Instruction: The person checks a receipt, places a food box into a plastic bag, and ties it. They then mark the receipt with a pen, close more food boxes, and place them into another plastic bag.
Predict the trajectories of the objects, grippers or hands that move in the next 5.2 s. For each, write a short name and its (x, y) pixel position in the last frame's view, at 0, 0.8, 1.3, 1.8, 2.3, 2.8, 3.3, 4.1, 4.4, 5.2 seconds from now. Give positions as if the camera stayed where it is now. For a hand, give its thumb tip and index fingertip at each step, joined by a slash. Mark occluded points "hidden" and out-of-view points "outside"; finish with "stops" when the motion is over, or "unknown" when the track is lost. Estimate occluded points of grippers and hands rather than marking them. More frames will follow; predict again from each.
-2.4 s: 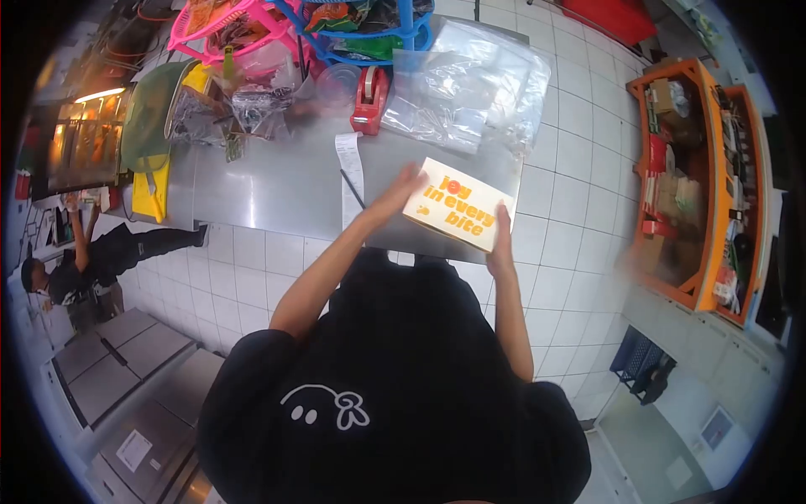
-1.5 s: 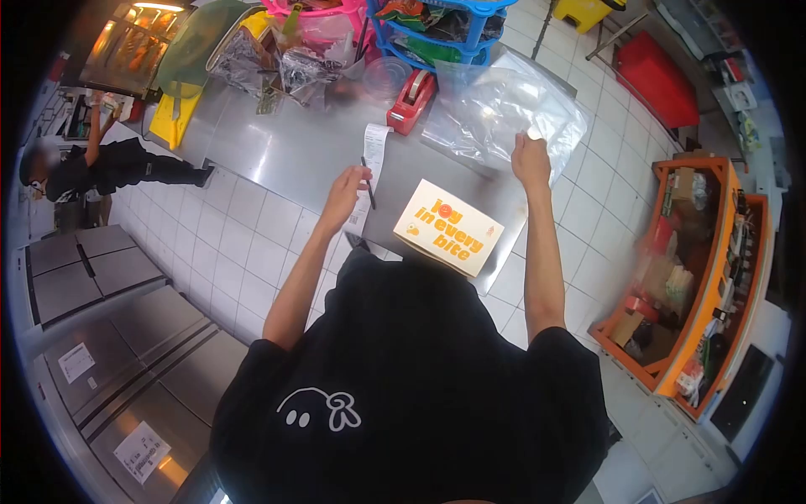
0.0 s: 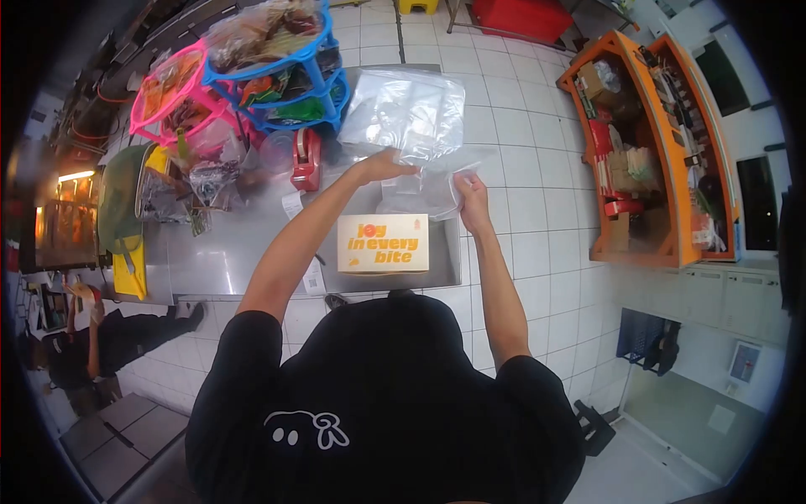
clear plastic bag: (431, 184) (366, 145) (294, 259) (175, 286) (235, 329) (254, 339) (285, 382) (324, 386) (320, 377) (280, 409)
long paper receipt: (304, 246) (304, 246) (304, 246) (304, 246) (275, 267) (259, 278) (253, 252) hidden hidden (276, 179)
black pen: (320, 258) (320, 258) (320, 258) (320, 258) (320, 258) (320, 258) (320, 258) (320, 258) (306, 291) (270, 229)
clear plastic bag: hidden hidden (391, 177) (377, 112) (374, 147) stops
left hand: (418, 168)/(397, 146) (254, 166)/(306, 134) (264, 255)/(274, 257) (192, 283)/(199, 273) (232, 299)/(237, 305) (245, 332)/(250, 331) (299, 390)/(305, 393) (340, 385)/(343, 390) (334, 384)/(336, 388) (282, 392)/(288, 392)
right hand: (460, 169)/(453, 164) (451, 186)/(442, 179) (365, 221)/(370, 210) (402, 118)/(421, 125) (288, 288)/(282, 263) (245, 220)/(245, 205) (251, 201)/(253, 183) (295, 326)/(296, 320) (307, 295)/(312, 288) (258, 248)/(263, 239)

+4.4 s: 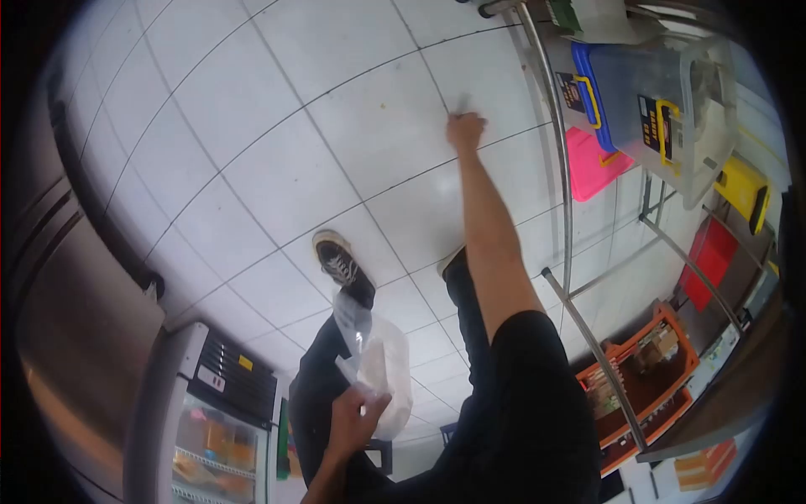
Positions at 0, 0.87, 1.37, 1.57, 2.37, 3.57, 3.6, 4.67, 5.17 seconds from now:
clear plastic bag: (375, 359) outside hidden hidden hidden hidden hidden hidden hidden
black pen: (461, 106) (772, 327) (772, 339) stops

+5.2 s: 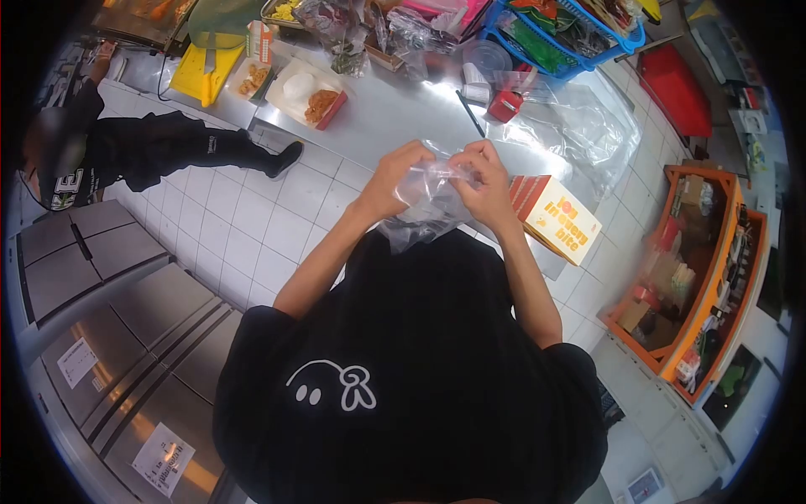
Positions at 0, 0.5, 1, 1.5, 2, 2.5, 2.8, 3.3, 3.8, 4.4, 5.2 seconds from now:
white food box with orange lettering: (562, 220) (562, 220) (562, 220) (562, 220) (562, 220) (562, 220) (562, 220) (552, 178) (433, 166) (436, 160) (478, 181)
clear plastic bag: (426, 202) (423, 205) (428, 209) (426, 210) (437, 165) (452, 153) (460, 174) (446, 174) (422, 172) (414, 152) (426, 146)
left hand: (427, 173)/(431, 151) (433, 169)/(440, 131) (420, 189)/(440, 171) (414, 170)/(429, 156) (350, 156)/(345, 139) (384, 110)/(376, 103) (404, 137)/(399, 123) (406, 123)/(404, 115) (383, 141)/(387, 142) (416, 135)/(428, 126) (394, 83)/(387, 59)
right hand: (449, 176)/(454, 162) (437, 175)/(430, 146) (457, 193)/(454, 182) (472, 187)/(485, 185) (535, 153)/(533, 135) (531, 165)/(536, 135) (549, 246)/(555, 194) (550, 232)/(552, 162) (430, 195)/(414, 151) (430, 194)/(425, 145) (495, 185)/(512, 183)

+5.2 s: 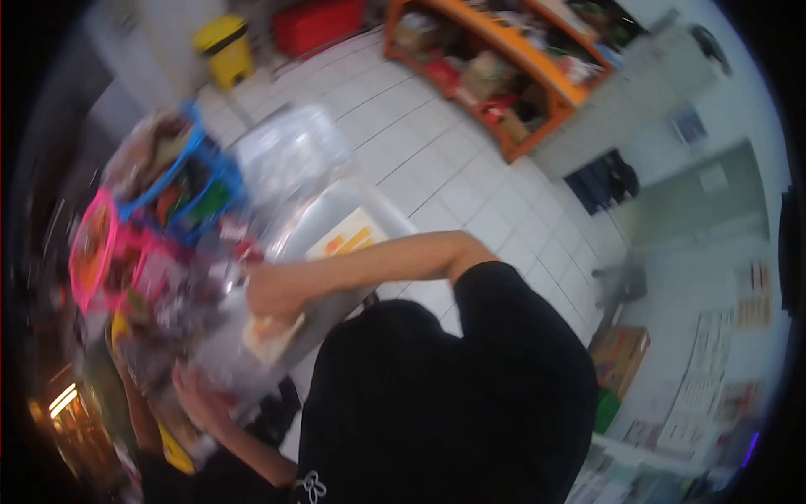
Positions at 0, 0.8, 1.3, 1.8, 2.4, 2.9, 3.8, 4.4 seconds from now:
white food box with orange lettering: (348, 242) (348, 242) (340, 251) (236, 300) (270, 330) (266, 324) (262, 330) (262, 330)
clear plastic bag: (252, 346) (254, 331) (256, 332) (255, 336) (258, 340) (254, 335) (261, 329) (261, 329)
long paper receipt: (227, 271) (227, 271) (227, 271) (227, 271) (227, 271) (227, 271) (227, 272) (186, 270)
left hand: (193, 364)/(179, 357) (222, 376)/(208, 368) (208, 351)/(176, 334) (212, 342)/(192, 326) (222, 363)/(209, 356) (201, 350)/(190, 344) (224, 262)/(217, 262) (189, 263)/(178, 260)
right hand: (271, 327)/(278, 305) (274, 337)/(247, 329) (358, 272)/(310, 254) (271, 329)/(217, 288) (283, 352)/(237, 324) (285, 334)/(264, 317) (361, 261)/(322, 245) (317, 252)/(303, 232)

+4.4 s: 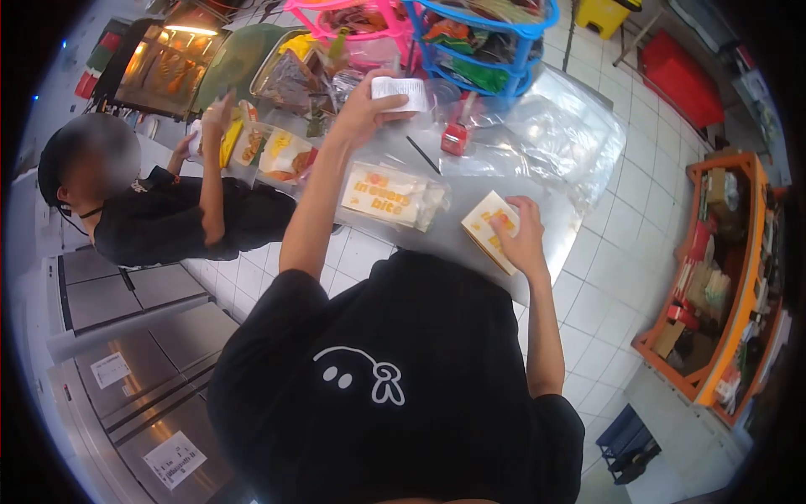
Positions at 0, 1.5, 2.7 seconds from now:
white food box with orange lettering: (497, 232) (398, 247) (495, 221)
long paper receipt: (399, 94) (372, 199) (275, 212)
left hand: (408, 97)/(403, 80) (346, 286)/(353, 280) (270, 211)/(273, 202)
right hand: (490, 224)/(504, 199) (422, 25)/(431, 10) (488, 242)/(491, 198)

